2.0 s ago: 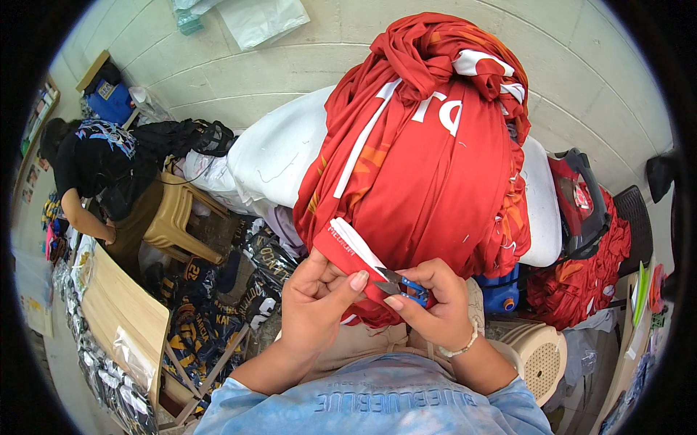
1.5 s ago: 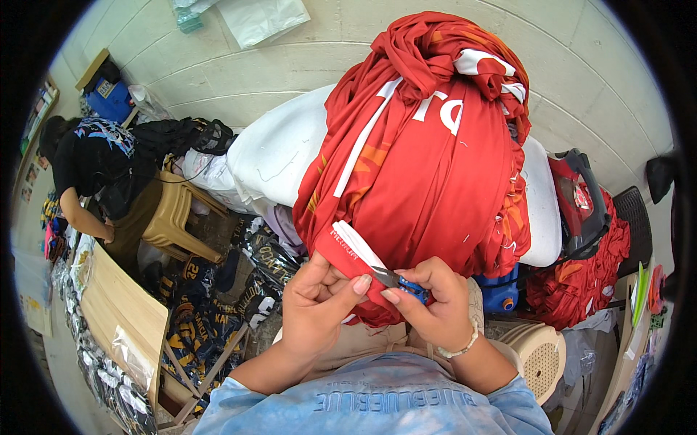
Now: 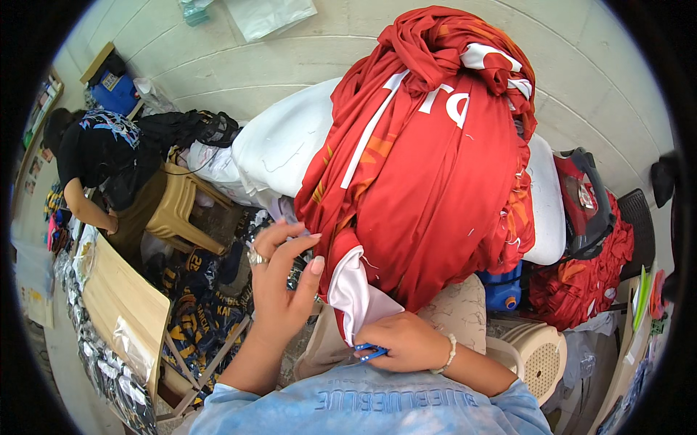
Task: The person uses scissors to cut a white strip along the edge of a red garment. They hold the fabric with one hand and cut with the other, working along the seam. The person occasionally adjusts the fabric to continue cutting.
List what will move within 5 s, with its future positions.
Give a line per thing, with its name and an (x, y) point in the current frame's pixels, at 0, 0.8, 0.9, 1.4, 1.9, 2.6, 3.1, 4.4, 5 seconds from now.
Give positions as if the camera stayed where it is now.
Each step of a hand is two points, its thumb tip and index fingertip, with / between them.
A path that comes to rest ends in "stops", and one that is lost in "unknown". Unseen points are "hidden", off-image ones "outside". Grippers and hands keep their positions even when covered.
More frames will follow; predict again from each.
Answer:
blue-handled thread snips: (370, 351) (368, 352) (369, 351) (428, 299) (420, 301) (418, 296) (405, 295) (419, 295) (400, 289)
red garment with white edge: (353, 294) (354, 295) (354, 296) (324, 259) (355, 262) (347, 254) (343, 252) stops
left hand: (316, 262)/(311, 251) (349, 271)/(337, 262) (349, 271)/(336, 266) (209, 223)/(234, 201) (344, 272)/(370, 281) (367, 281)/(356, 248) (371, 287)/(361, 254) (363, 279)/(349, 241) (369, 286)/(354, 243)
right hand: (366, 358)/(364, 348) (363, 359)/(362, 349) (363, 358)/(363, 348) (404, 307)/(415, 304) (398, 311)/(407, 305) (401, 305)/(414, 291) (394, 311)/(414, 290) (398, 303)/(407, 280) (389, 305)/(406, 286)

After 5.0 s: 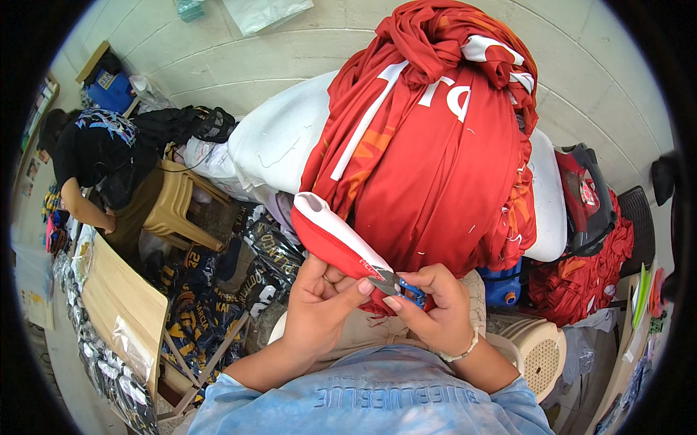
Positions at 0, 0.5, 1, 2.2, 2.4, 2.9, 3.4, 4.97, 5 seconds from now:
blue-handled thread snips: (400, 287) (401, 284) (414, 290) (416, 279) (409, 289) (402, 287) (404, 285) (408, 294) (410, 295)
left hand: (367, 285)/(352, 240) (367, 286)/(355, 245) (364, 276)/(347, 235) (369, 283)/(353, 240) (362, 275)/(341, 229) (363, 276)/(343, 227) (369, 282)/(346, 230) (361, 280)/(339, 234) (357, 276)/(337, 232)
right hand: (388, 304)/(406, 285) (389, 300)/(406, 282) (391, 298)/(400, 287) (401, 293)/(409, 281) (391, 298)/(398, 288) (388, 304)/(407, 278) (390, 295)/(409, 280) (388, 308)/(399, 292) (389, 307)/(400, 289)

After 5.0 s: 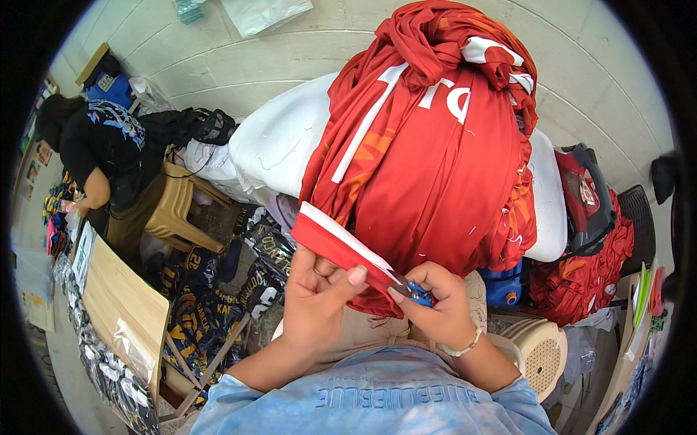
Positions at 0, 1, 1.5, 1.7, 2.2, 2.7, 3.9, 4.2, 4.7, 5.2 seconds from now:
blue-handled thread snips: (412, 290) (406, 283) (405, 279) (403, 283) (402, 280) (409, 285) (401, 280) (400, 281) (406, 286) (405, 280)
left hand: (359, 272)/(339, 229) (369, 275)/(349, 226) (371, 277)/(349, 227) (369, 276)/(348, 229) (371, 279)/(348, 229) (370, 270)/(350, 227) (363, 272)/(352, 231) (369, 280)/(353, 232) (367, 270)/(355, 237) (354, 261)/(347, 227)

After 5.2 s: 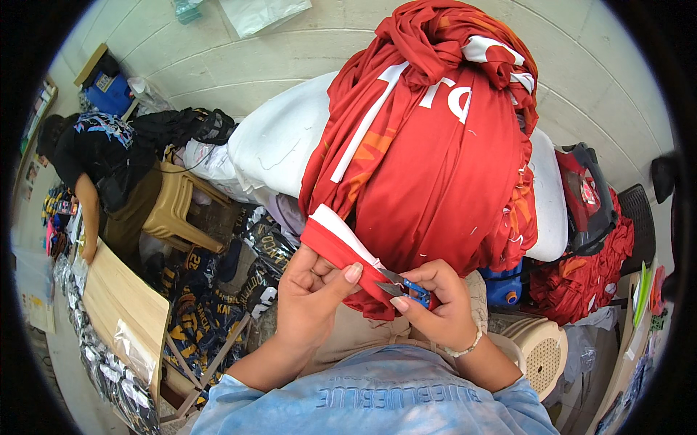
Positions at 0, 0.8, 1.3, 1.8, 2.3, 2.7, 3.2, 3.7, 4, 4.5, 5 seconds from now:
left hand: (354, 269)/(346, 233) (368, 278)/(361, 248) (372, 283)/(363, 244) (352, 270)/(339, 228) (352, 270)/(341, 228) (357, 271)/(344, 227) (364, 282)/(351, 238) (350, 268)/(343, 230) (359, 277)/(350, 233) (364, 283)/(353, 236) (373, 287)/(360, 236)

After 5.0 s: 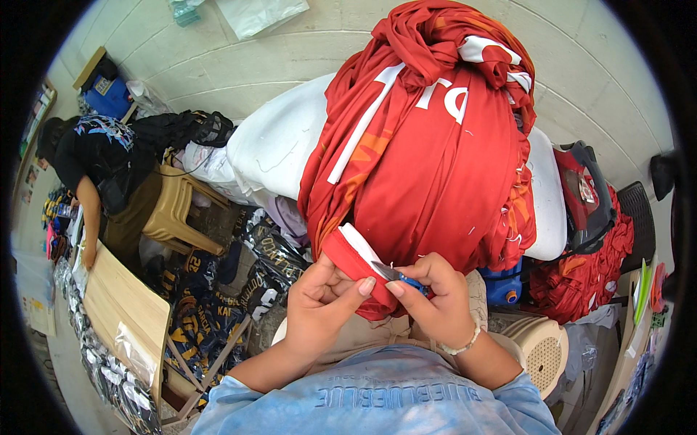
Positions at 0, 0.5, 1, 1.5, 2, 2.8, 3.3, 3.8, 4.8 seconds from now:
blue-handled thread snips: (401, 278) (406, 297) (392, 320) (396, 321) (404, 315) (399, 286) (397, 288) (404, 289) (403, 288)
red garment with white edge: (355, 260) (349, 254) (352, 270) (347, 279) (346, 268) (354, 260) (353, 260) (352, 260) (348, 251)
left hand: (371, 287)/(359, 237) (349, 261)/(321, 214) (330, 267)/(336, 256) (318, 276)/(329, 247) (343, 282)/(335, 242) (361, 279)/(360, 248) (362, 282)/(361, 255) (362, 278)/(349, 236) (356, 267)/(341, 227)
right hand: (388, 290)/(403, 275) (396, 304)/(403, 295) (392, 327)/(391, 315) (393, 328)/(394, 317) (400, 325)/(402, 313) (387, 302)/(402, 281) (386, 301)/(400, 285) (388, 300)/(391, 284) (390, 304)/(403, 282)

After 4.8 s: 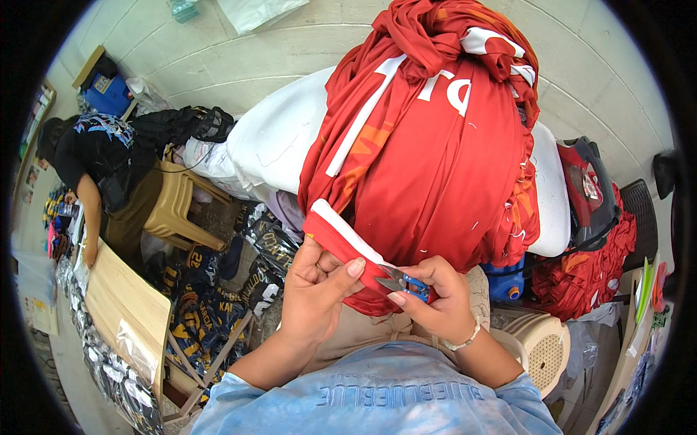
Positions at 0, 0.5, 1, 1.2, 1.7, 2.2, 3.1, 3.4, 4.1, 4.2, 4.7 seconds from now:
left hand: (357, 263)/(342, 221) (357, 270)/(343, 224) (363, 276)/(343, 225) (363, 276)/(345, 227) (357, 265)/(336, 215) (361, 269)/(337, 215) (349, 256)/(327, 212) (352, 258)/(326, 211) (361, 270)/(336, 217) (362, 272)/(335, 218) (367, 281)/(338, 226)

